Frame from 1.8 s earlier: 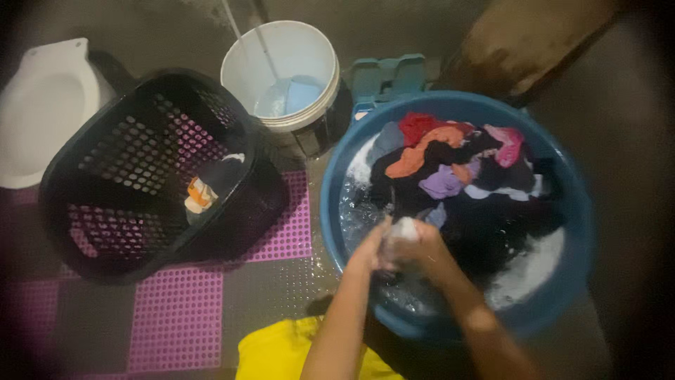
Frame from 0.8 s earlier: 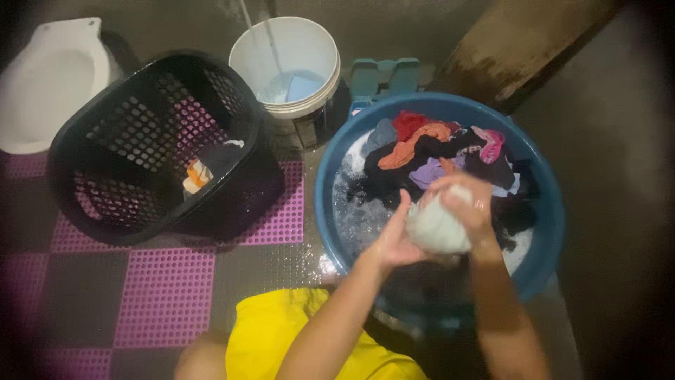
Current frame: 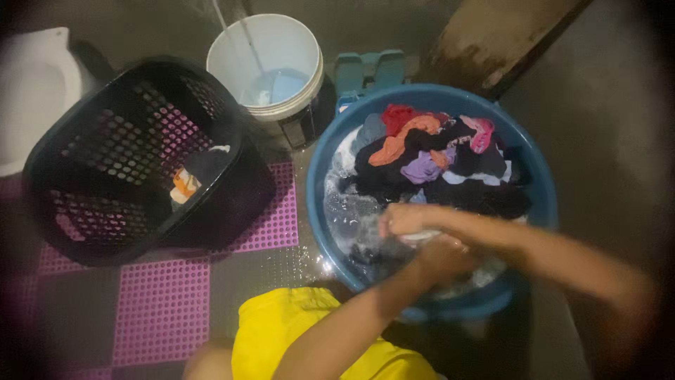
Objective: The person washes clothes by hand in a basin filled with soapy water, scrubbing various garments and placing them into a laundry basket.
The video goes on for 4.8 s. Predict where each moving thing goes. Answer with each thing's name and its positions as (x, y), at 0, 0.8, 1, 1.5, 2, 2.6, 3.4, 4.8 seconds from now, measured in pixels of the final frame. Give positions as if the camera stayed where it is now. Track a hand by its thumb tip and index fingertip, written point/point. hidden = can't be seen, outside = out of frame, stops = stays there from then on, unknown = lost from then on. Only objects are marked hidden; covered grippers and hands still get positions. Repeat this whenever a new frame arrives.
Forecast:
white and mint garment: (420, 236) (202, 130) (191, 172) stops
orange, purple and black clothes bundle: (418, 151) (418, 151) (420, 150) (391, 204) (372, 248) (393, 244) (393, 224) (420, 194)
left hand: (472, 260)/(470, 254) (221, 154)/(179, 133) (272, 188)/(264, 172) (380, 207)/(374, 181) (364, 251)/(360, 236) (380, 235)/(379, 234) (389, 213)/(378, 193) (415, 181)/(408, 171)
right hand: (399, 231)/(388, 237) (313, 134)/(327, 108) (408, 154)/(431, 128) (406, 207)/(398, 182) (380, 250)/(382, 251) (414, 239)/(410, 222) (369, 229)/(369, 221) (445, 175)/(445, 170)

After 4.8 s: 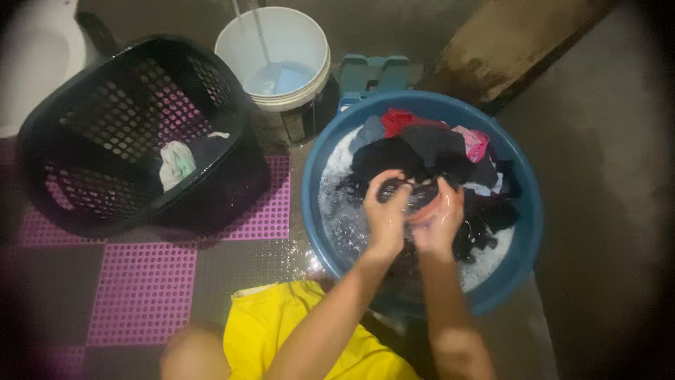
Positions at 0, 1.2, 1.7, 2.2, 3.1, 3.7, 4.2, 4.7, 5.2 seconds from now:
orange, purple and black clothes bundle: (415, 198) (263, 88) (177, 157) stops
gray, red and pink clothes bundle: (451, 148) (451, 148) (449, 144) (449, 144) (366, 220) (365, 205) (363, 212) (353, 201) (352, 211)
left hand: (411, 185)/(404, 175) (268, 125)/(216, 127) (358, 187)/(348, 165) (388, 185)/(365, 150) (356, 209)/(343, 204) (354, 193)/(360, 201) (366, 207)/(352, 203) (366, 190)/(378, 193) (351, 207)/(355, 216)
right hand: (440, 181)/(441, 176) (303, 64)/(298, 47) (456, 156)/(478, 146) (487, 139)/(491, 147) (375, 231)/(378, 226) (384, 196)/(387, 200) (360, 233)/(360, 233) (349, 204)/(351, 204) (360, 231)/(360, 230)

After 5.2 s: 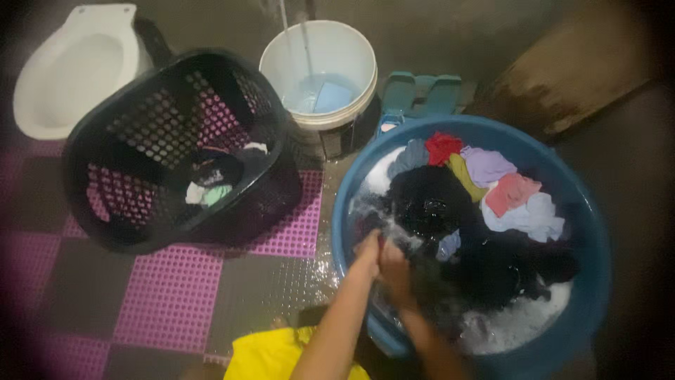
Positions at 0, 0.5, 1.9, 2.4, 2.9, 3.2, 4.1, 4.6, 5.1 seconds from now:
gray, red and pink clothes bundle: (378, 234) (392, 253) (444, 261) (396, 286) (311, 107) (216, 178) stops
lavender and coral clothes bundle: (499, 179) (499, 179) (499, 179) (499, 179) (499, 179) (499, 179) (386, 244) (407, 241) (400, 247)
left hand: (377, 229)/(380, 238) (381, 227)/(395, 234) (486, 315)/(491, 310) (446, 296)/(446, 296) (256, 166)/(224, 159) (343, 171)/(348, 165) (384, 230)/(389, 218) (403, 233)/(419, 237) (376, 239)/(383, 243)
right hand: (383, 255)/(383, 252) (407, 264)/(396, 252) (422, 248)/(422, 252) (382, 269)/(384, 270) (360, 88)/(351, 85) (416, 149)/(421, 138) (373, 266)/(380, 265) (376, 252)/(388, 264) (427, 248)/(433, 253)

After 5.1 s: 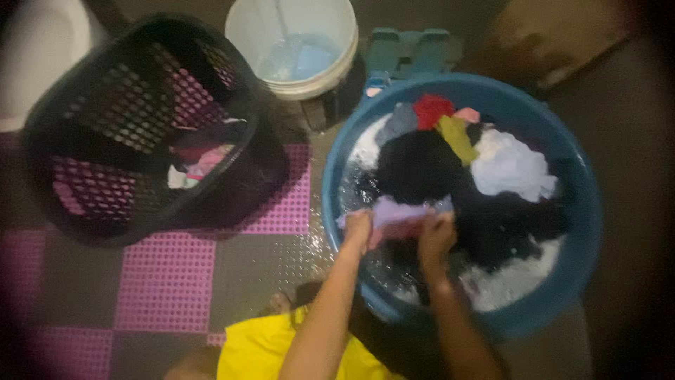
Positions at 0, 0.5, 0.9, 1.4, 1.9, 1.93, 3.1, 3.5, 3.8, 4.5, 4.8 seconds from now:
lavender and coral clothes bundle: (397, 220) (392, 239) (390, 202) (357, 210) (387, 242) (389, 241) (445, 226) (427, 263) (403, 238) (197, 146) (197, 146)
left hand: (373, 212)/(380, 216) (379, 219)/(382, 225) (384, 177)/(401, 185) (375, 209)/(348, 197) (386, 212)/(390, 216) (387, 212)/(393, 216) (456, 227)/(457, 219) (477, 285)/(482, 284) (443, 260)/(445, 257) (312, 175)/(291, 162) (355, 183)/(353, 168)
right hand: (424, 218)/(431, 222) (398, 237)/(399, 235) (381, 198)/(384, 199) (377, 219)/(378, 215) (401, 242)/(397, 235) (408, 237)/(403, 230) (426, 206)/(424, 208) (396, 257)/(407, 262) (375, 225)/(381, 232) (478, 155)/(490, 142) (494, 172)/(529, 160)

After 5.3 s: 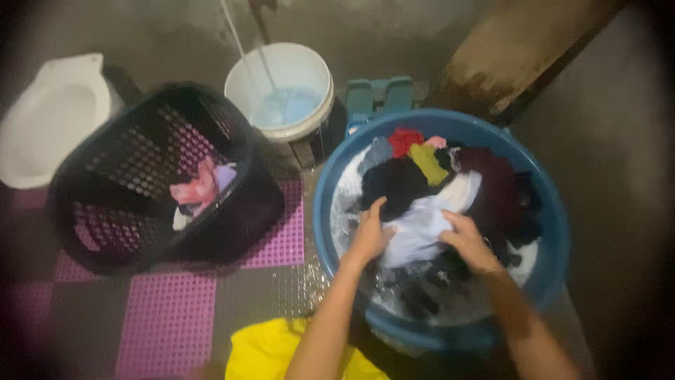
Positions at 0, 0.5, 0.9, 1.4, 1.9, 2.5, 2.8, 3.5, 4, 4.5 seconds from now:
pale blue and white garment: (423, 224) (388, 242) (383, 250) (392, 249) (408, 219) (403, 230) (380, 258) (378, 249) (420, 187) (407, 212)
left hand: (391, 231)/(379, 202) (347, 208)/(341, 205) (372, 265)/(366, 251) (385, 272)/(379, 268) (393, 211)/(402, 217) (335, 216)/(328, 212) (377, 258)/(362, 244) (369, 251)/(364, 245) (347, 123)/(351, 120) (412, 202)/(408, 202)
right hand: (436, 240)/(429, 224) (424, 240)/(434, 240) (378, 264)/(383, 256) (393, 244)/(391, 245) (424, 161)/(419, 160) (459, 248)/(452, 222) (402, 270)/(398, 251) (401, 257)/(395, 245) (491, 157)/(480, 135) (410, 206)/(411, 206)

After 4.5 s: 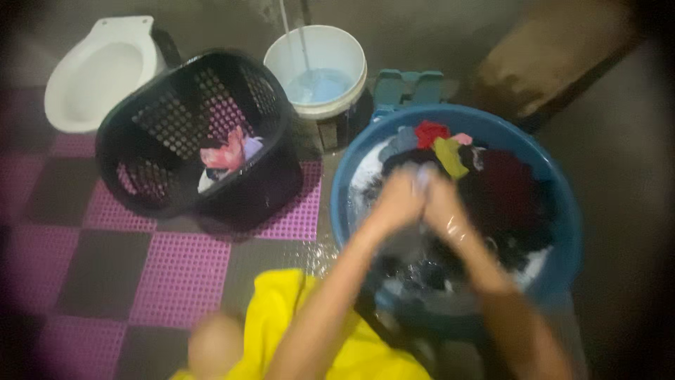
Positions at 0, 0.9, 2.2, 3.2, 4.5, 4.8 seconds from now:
pale blue and white garment: (420, 190) (415, 218) (421, 197) (440, 206) (258, 130) (258, 130)
left hand: (426, 180)/(422, 181) (402, 246)/(396, 210) (404, 172)/(413, 172) (439, 198)/(437, 187) (346, 148)/(325, 129) (379, 172)/(375, 157)
right hand: (422, 187)/(422, 189) (423, 211)/(416, 207) (457, 182)/(437, 174) (451, 189)/(446, 178) (412, 126)/(424, 111) (444, 173)/(453, 178)

